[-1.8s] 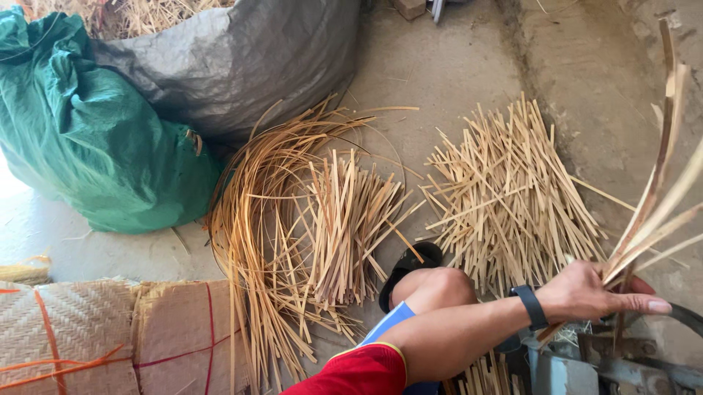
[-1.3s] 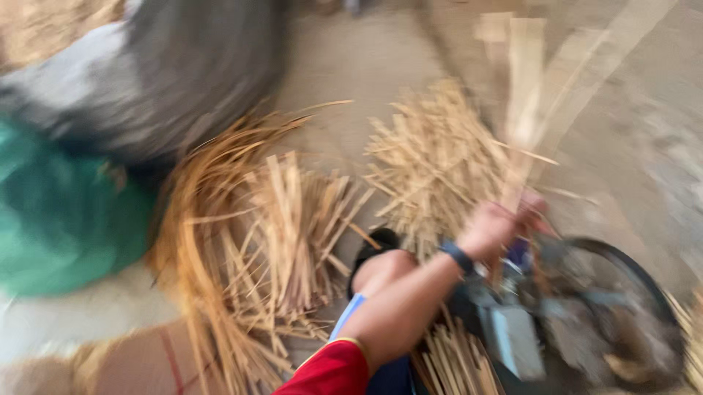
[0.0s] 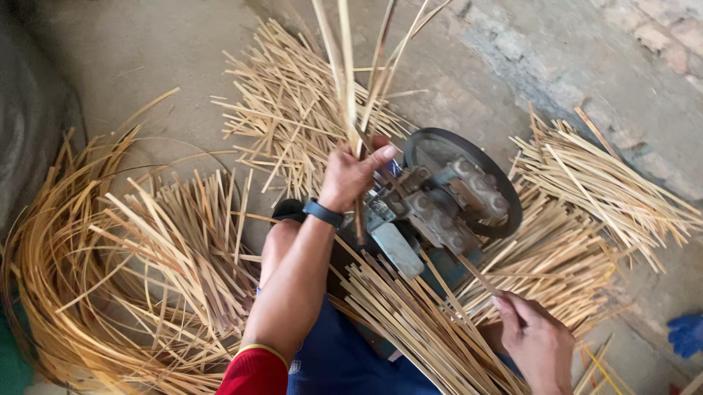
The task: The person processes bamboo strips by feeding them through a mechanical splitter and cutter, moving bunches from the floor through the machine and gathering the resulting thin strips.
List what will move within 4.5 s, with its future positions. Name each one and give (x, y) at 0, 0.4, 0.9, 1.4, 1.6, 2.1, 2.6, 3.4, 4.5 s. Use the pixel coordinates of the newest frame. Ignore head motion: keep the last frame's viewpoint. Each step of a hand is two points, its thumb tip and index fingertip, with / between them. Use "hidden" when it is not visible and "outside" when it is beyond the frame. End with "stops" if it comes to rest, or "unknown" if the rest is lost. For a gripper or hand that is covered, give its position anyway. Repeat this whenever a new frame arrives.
bundle of thin bamboo strips: (354, 121) (323, 109) (336, 101) (355, 111) (337, 106) (349, 104) (349, 107) (348, 110) (319, 98)
bamboo strip: (489, 285) (378, 167) hidden hidden hidden hidden hidden hidden hidden
bamboo strip: hidden (485, 335) (530, 330) (382, 152) (350, 121) hidden hidden hidden hidden
bamboo strip: hidden hidden hidden hidden (499, 340) (490, 282) (358, 128) hidden hidden
bamboo strip: hidden hidden hidden hidden hidden hidden (482, 349) (525, 310) hidden
left hand: (390, 149)/(384, 144) (351, 118)/(362, 127) (361, 121)/(362, 122) (377, 128)/(382, 141) (356, 116)/(366, 125) (374, 127)/(370, 127) (366, 117)/(374, 128) (377, 130)/(370, 128) (337, 107)/(343, 128)
right hand: (500, 302)/(506, 295) (488, 340)/(493, 331) (521, 320)/(521, 312) (472, 318)/(473, 311) (494, 342)/(490, 336) (495, 288)/(491, 282) (462, 331)/(460, 322) (499, 292)/(496, 280) (502, 313)/(502, 303)

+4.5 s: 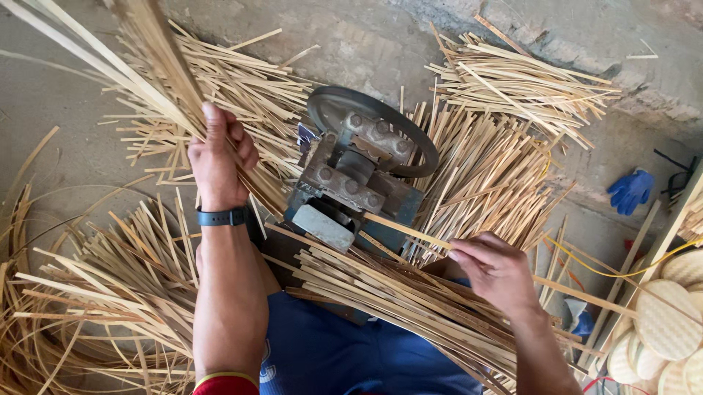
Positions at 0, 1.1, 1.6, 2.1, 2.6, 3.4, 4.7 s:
bundle of thin bamboo strips: (185, 104) (171, 100) (183, 105) (237, 105) (177, 103) (244, 98) (215, 102)
bamboo strip: (500, 263) (202, 103) hidden hidden hidden hidden hidden
bamboo strip: hidden (465, 285) (519, 273) (340, 172) (204, 103) hidden hidden
bamboo strip: hidden hidden hidden hidden (492, 277) (234, 89) hidden
left hand: (209, 108)/(230, 126) (190, 96)/(220, 108) (218, 108)/(229, 117) (273, 117)/(274, 122) (201, 101)/(227, 115) (275, 107)/(282, 117) (239, 103)/(254, 113)
right hand: (455, 255)/(452, 246) (438, 278)/(435, 267) (494, 260)/(494, 258) (443, 249)/(448, 239) (465, 268)/(462, 258) (441, 282)/(438, 277) (461, 280)/(457, 275)

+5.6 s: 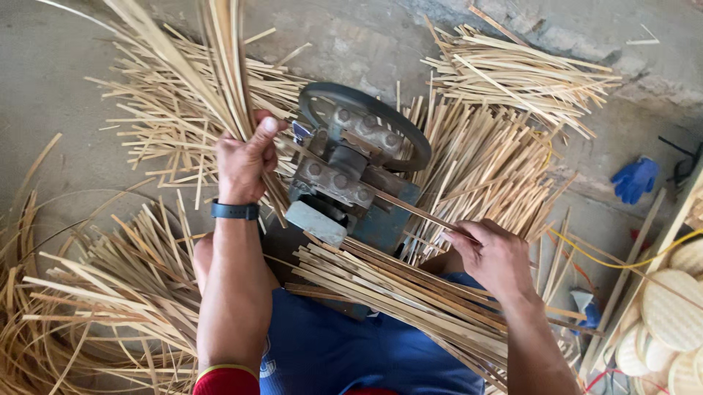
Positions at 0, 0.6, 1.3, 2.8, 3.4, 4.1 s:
bundle of thin bamboo strips: (234, 104) (175, 109) (191, 109) (245, 119) (164, 119) (244, 112)
bamboo strip: hidden (480, 275) (513, 257) hidden hidden hidden
bamboo strip: hidden hidden hidden hidden (490, 269) (228, 105)
left hand: (272, 118)/(268, 116) (200, 105)/(222, 114) (223, 111)/(229, 123) (279, 125)/(280, 125) (196, 114)/(215, 123) (272, 122)/(278, 125)
right hand: (451, 236)/(459, 229) (482, 281)/(480, 277) (541, 276)/(553, 270) (465, 260)/(470, 243) (500, 275)/(500, 265) (439, 291)/(442, 277)

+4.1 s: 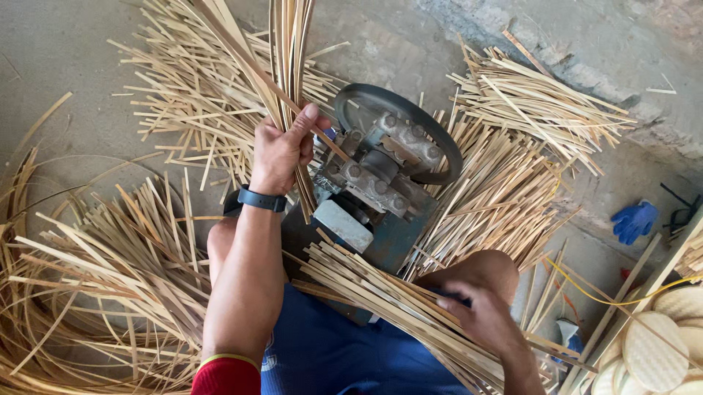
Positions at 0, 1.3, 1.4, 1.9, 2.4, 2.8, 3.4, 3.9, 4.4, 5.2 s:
bundle of thin bamboo strips: (283, 93) (269, 91) (249, 90) (254, 86) (279, 90) (245, 84) (230, 85) (275, 92) (263, 95) (257, 87)
bamboo strip: hidden (266, 88) (250, 87) hidden hidden hidden hidden hidden hidden hidden
bamboo strip: hidden (484, 302) (509, 302) (535, 287) (367, 175) (241, 84) hidden hidden hidden hidden
bamboo strip: hidden hidden hidden hidden hidden (477, 300) (497, 281) (439, 225) hidden hidden
bamboo strip: hidden hidden hidden hidden hidden hidden hidden hidden (484, 312) (416, 208)
left hand: (311, 108)/(314, 111) (295, 101)/(300, 108) (272, 91)/(282, 101) (286, 96)/(288, 106) (311, 110)/(309, 108) (270, 90)/(280, 98) (265, 88)/(269, 91) (316, 113)/(306, 104) (298, 121)/(287, 115) (301, 107)/(283, 99)
right hand: (445, 298)/(449, 285) (461, 293)/(458, 286) (479, 288)/(477, 280) (473, 252)/(475, 243) (437, 259)/(446, 245) (458, 291)/(457, 286) (486, 278)/(485, 271) (458, 242)/(460, 236) (445, 298)/(444, 291) (447, 236)/(456, 227)

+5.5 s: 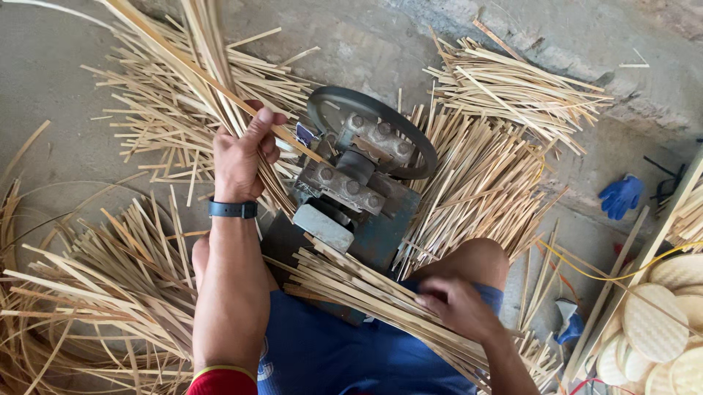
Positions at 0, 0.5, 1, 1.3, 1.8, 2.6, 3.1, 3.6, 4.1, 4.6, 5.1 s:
bundle of thin bamboo strips: (228, 104) (155, 103) (239, 98) (217, 92) (200, 113) (234, 96) (240, 97) (176, 102) (242, 101) (189, 98) (215, 103)
bamboo strip: hidden (494, 271) (392, 204) (250, 116) hidden hidden hidden hidden hidden hidden hidden
bamboo strip: hidden hidden hidden (425, 304) (446, 291) (490, 248) (278, 122) hidden hidden hidden hidden
bamboo strip: hidden hidden hidden hidden hidden hidden hidden (494, 265) (381, 197) (169, 81) hidden
bamboo strip: hidden hidden hidden hidden hidden hidden hidden hidden hidden (462, 280) (508, 270)
left hand: (266, 110)/(263, 106) (193, 102)/(209, 116) (278, 122)/(272, 116) (256, 108)/(255, 109) (207, 103)/(221, 114) (278, 124)/(268, 118) (280, 114)/(277, 112) (212, 100)/(222, 113) (282, 116)/(275, 112) (225, 100)/(236, 112) (262, 115)/(252, 111)
right hand: (420, 291)/(424, 281) (467, 265)/(466, 255) (431, 254)/(437, 241) (420, 288)/(421, 285) (433, 284)/(433, 283) (446, 231)/(442, 223) (432, 275)/(434, 264) (499, 273)/(499, 261) (440, 261)/(446, 245) (465, 288)/(464, 277) (509, 269)/(509, 266)

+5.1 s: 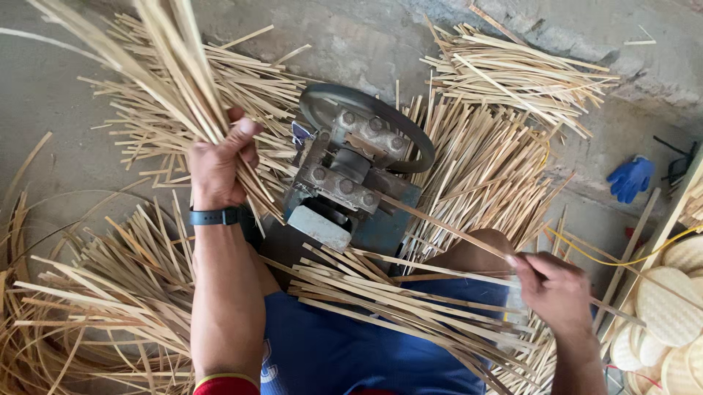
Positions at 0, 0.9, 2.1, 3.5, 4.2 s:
bundle of thin bamboo strips: (200, 110) (156, 111) (95, 126) (92, 134) (231, 112)
bamboo strip: hidden hidden hidden (486, 280) (317, 160)
left hand: (248, 119)/(239, 114) (195, 107)/(211, 119) (130, 115)/(147, 128) (120, 127)/(127, 116) (272, 121)/(266, 116)
right hand: (511, 258)/(512, 255) (494, 263)/(497, 253) (438, 299)/(441, 290) (509, 292)/(510, 279) (453, 280)/(463, 257)

